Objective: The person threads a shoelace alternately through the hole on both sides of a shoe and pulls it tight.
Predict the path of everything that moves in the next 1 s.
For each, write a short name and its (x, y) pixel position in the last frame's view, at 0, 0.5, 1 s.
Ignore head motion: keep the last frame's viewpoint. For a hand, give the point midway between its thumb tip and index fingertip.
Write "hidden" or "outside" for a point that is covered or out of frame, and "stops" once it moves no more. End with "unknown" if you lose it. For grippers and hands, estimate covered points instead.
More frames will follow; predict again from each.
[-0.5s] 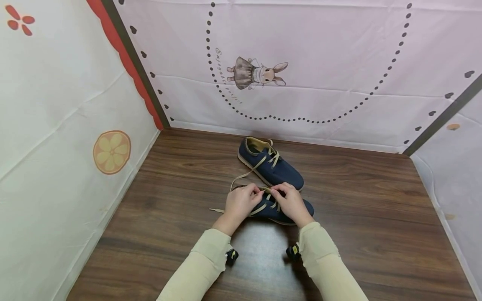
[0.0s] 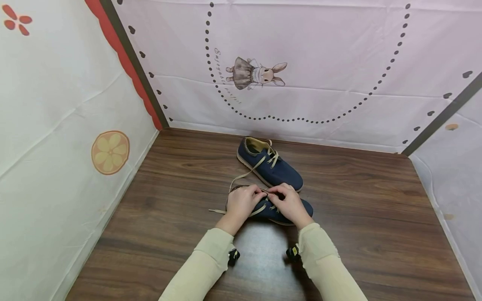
left hand: (252, 192) (256, 191) (248, 182)

